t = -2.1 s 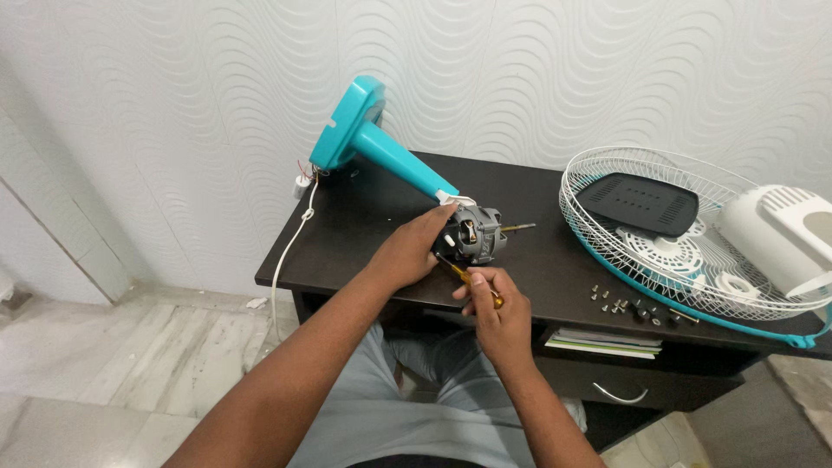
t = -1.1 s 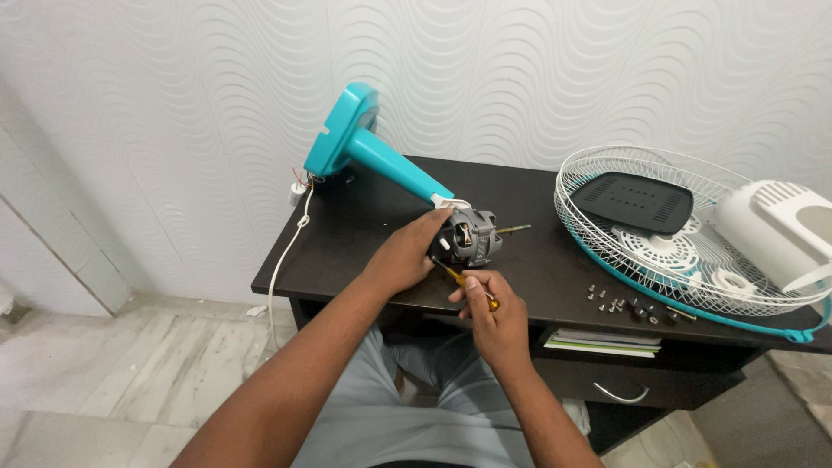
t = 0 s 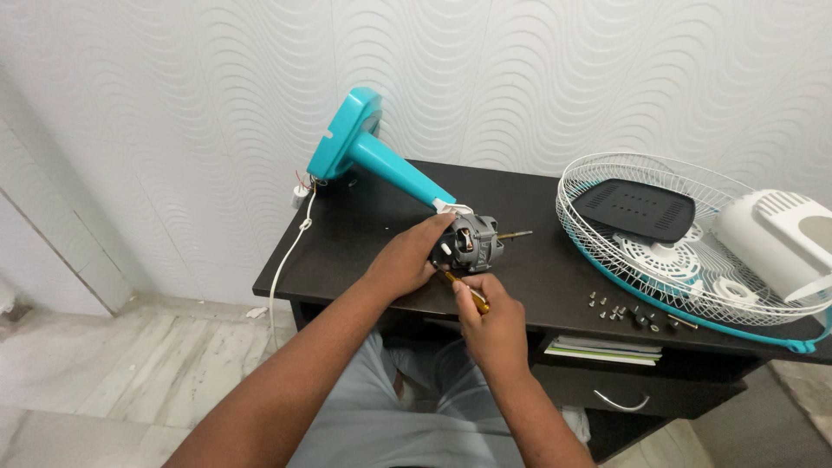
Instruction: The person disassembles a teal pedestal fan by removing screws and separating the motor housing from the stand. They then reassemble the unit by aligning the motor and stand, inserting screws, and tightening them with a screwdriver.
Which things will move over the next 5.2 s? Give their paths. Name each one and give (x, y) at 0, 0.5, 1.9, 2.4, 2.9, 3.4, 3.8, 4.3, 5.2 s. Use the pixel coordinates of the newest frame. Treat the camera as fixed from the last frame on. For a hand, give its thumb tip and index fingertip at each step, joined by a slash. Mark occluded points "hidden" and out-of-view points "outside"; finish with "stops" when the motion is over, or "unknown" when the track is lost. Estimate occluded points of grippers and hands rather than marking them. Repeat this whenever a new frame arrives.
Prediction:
yellow-handled screwdriver: (462, 287) (453, 283) (459, 292) (461, 289) (460, 295) (456, 290) (469, 294) (468, 292) (468, 245)
left hand: (435, 257)/(453, 212) (441, 263)/(451, 214) (440, 261)/(452, 214) (444, 268)/(451, 214) (437, 265)/(453, 211) (447, 267)/(454, 212) (451, 275)/(470, 221) (443, 274)/(470, 220) (432, 266)/(468, 220)
right hand: (459, 286)/(463, 288) (455, 301)/(456, 303) (447, 291)/(459, 287) (449, 289)/(459, 278) (451, 297)/(452, 280) (453, 296)/(451, 283) (458, 288)/(461, 280) (460, 296)/(456, 279) (441, 268)/(449, 265)

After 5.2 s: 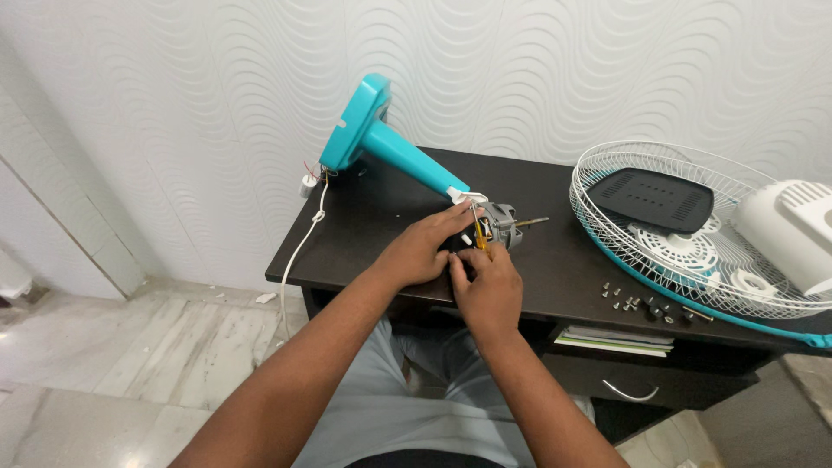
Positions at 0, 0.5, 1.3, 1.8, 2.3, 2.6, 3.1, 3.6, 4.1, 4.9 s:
yellow-handled screwdriver: (480, 235) (485, 236) (586, 267) (659, 280) (655, 282) (632, 283) (640, 283) (541, 254) (518, 265) hidden
right hand: (451, 259)/(460, 256) (455, 261)/(462, 259) (555, 284)/(562, 287) (622, 283)/(628, 278) (620, 300)/(624, 296) (605, 306)/(609, 297) (608, 306)/(613, 293) (524, 288)/(529, 260) (498, 263)/(518, 244) (448, 254)/(476, 220)

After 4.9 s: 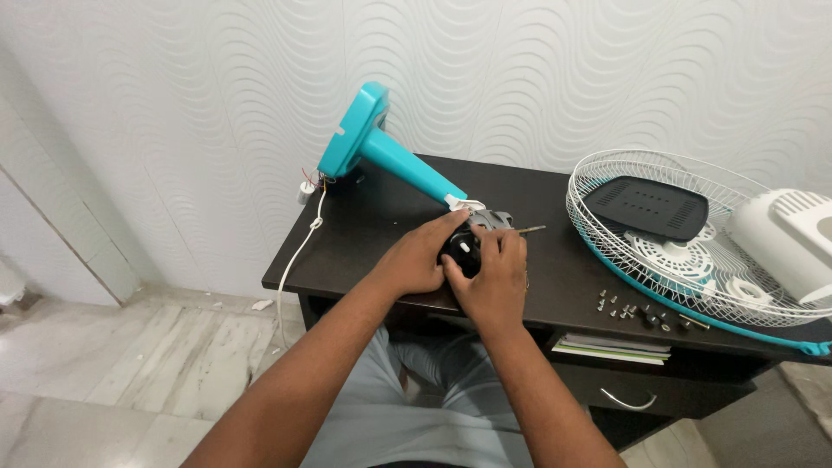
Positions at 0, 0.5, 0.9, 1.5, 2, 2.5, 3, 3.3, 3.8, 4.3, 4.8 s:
black gearbox cover: (463, 251) (466, 250) (474, 254) (468, 253) (471, 256) (469, 265) (469, 267) (477, 264) (485, 269) (532, 238) (538, 261)
left hand: (442, 261)/(465, 210) (447, 256)/(465, 212) (446, 257)/(464, 212) (444, 258)/(464, 212) (444, 258)/(464, 211) (443, 258)/(463, 212) (444, 259)/(466, 218) (455, 265)/(473, 239) (462, 263)/(470, 241) stops
right hand: (447, 261)/(475, 227) (451, 261)/(478, 230) (461, 256)/(483, 232) (468, 252)/(482, 229) (475, 256)/(480, 238) (465, 267)/(470, 260) (469, 262)/(473, 260) (483, 258)/(486, 254) (496, 258)/(493, 258) (554, 245)/(554, 241) (555, 259)/(566, 253)

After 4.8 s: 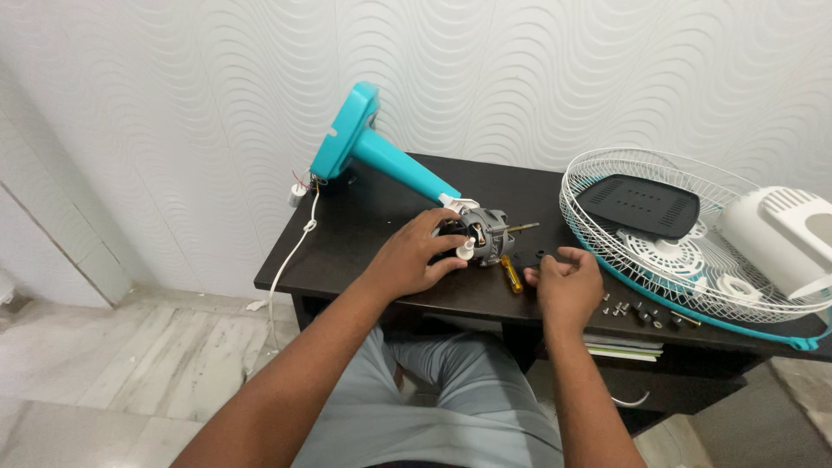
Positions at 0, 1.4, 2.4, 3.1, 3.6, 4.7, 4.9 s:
white plastic gear: (464, 252) (455, 255) (457, 263) (463, 267) (554, 254) (558, 272) (558, 272)
white plastic shaft pin: (469, 244) (451, 245) (455, 250) (451, 249) (424, 209) (451, 238) (450, 248)
left hand: (461, 267)/(464, 245) (449, 268)/(458, 248) (447, 250)/(455, 243) (443, 246)/(452, 240) (407, 206)/(416, 200) (431, 241)/(439, 234) (433, 247)/(440, 239)
right hand: (548, 259)/(560, 253) (454, 275)/(471, 255) (455, 276)/(466, 258) (454, 275)/(466, 257) (553, 267)/(553, 241) (483, 249)/(484, 244) (467, 263)/(474, 258)

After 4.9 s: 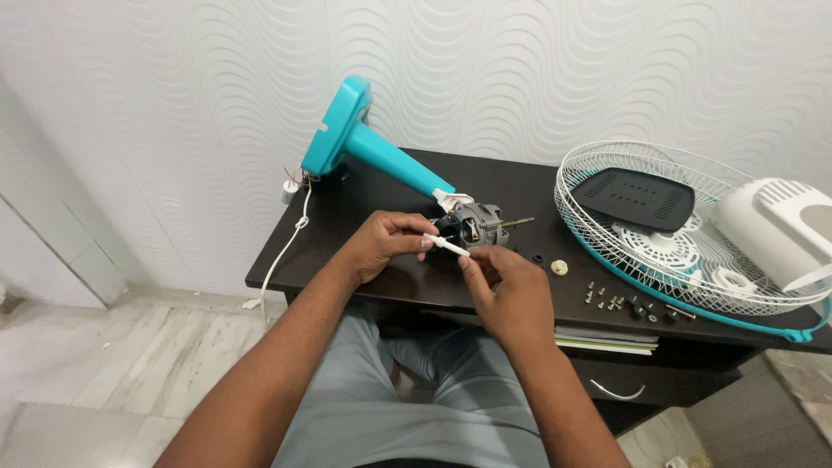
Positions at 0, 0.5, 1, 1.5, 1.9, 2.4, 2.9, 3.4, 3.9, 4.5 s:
grey fan motor: (473, 226) (473, 226) (473, 226) (473, 226) (473, 226) (462, 215) (474, 202) (474, 199) (471, 211) (479, 199)
teal fan stand: (363, 140) (363, 140) (363, 140) (363, 140) (363, 140) (363, 140) (363, 140) (357, 141) (337, 141) (320, 140)
white plastic shaft pin: (446, 244) (533, 246) (550, 278) (552, 274) (546, 267) stops
left hand: (429, 243)/(436, 235) (424, 229)/(432, 221) (416, 219)/(419, 222) (420, 222)/(418, 232) (412, 219)/(415, 217) (404, 246)/(425, 226) (392, 223)/(405, 204) (344, 160)/(308, 134) (322, 154)/(294, 140) (304, 155)/(286, 154)
right hand: (463, 259)/(470, 254) (538, 269)/(545, 270) (551, 293)/(558, 300) (548, 288)/(560, 300) (518, 272)/(522, 268) (437, 246)/(472, 207) (425, 243)/(457, 207) (419, 253)/(452, 211) (433, 266)/(456, 222) (464, 235)/(488, 200)

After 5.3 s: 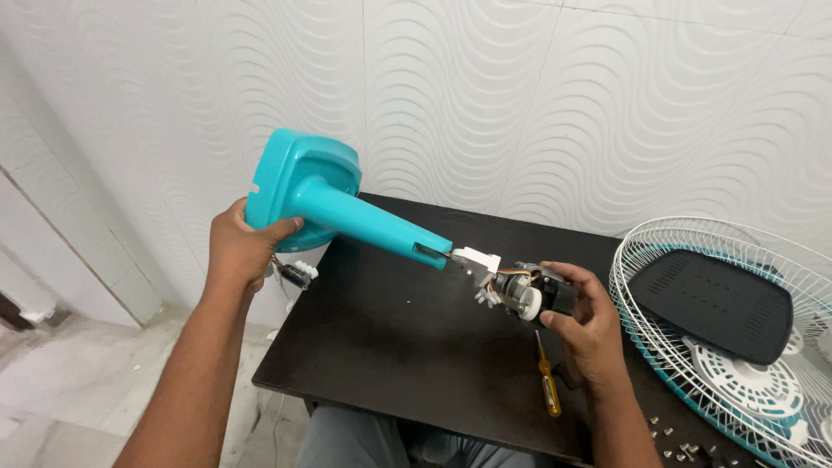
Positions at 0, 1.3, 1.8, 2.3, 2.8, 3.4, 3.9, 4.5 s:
grey fan motor: (541, 292) (534, 268) (529, 280) (529, 285) (541, 289) stops
teal fan stand: (325, 205) (409, 244) stops
left hand: (299, 223)/(278, 200) (390, 302)/(378, 249) (384, 293)/(370, 258) (382, 291)/(366, 253) (396, 295)/(363, 245) (361, 268)/(353, 285) (470, 316)/(480, 301) (471, 326)/(480, 319)
right hand: (544, 316)/(552, 266) (498, 274)/(541, 253) (499, 300)/(531, 258) (489, 309)/(528, 270) (466, 332)/(487, 307) (489, 313)/(499, 354) (471, 342)/(477, 308) (465, 351)/(470, 339)

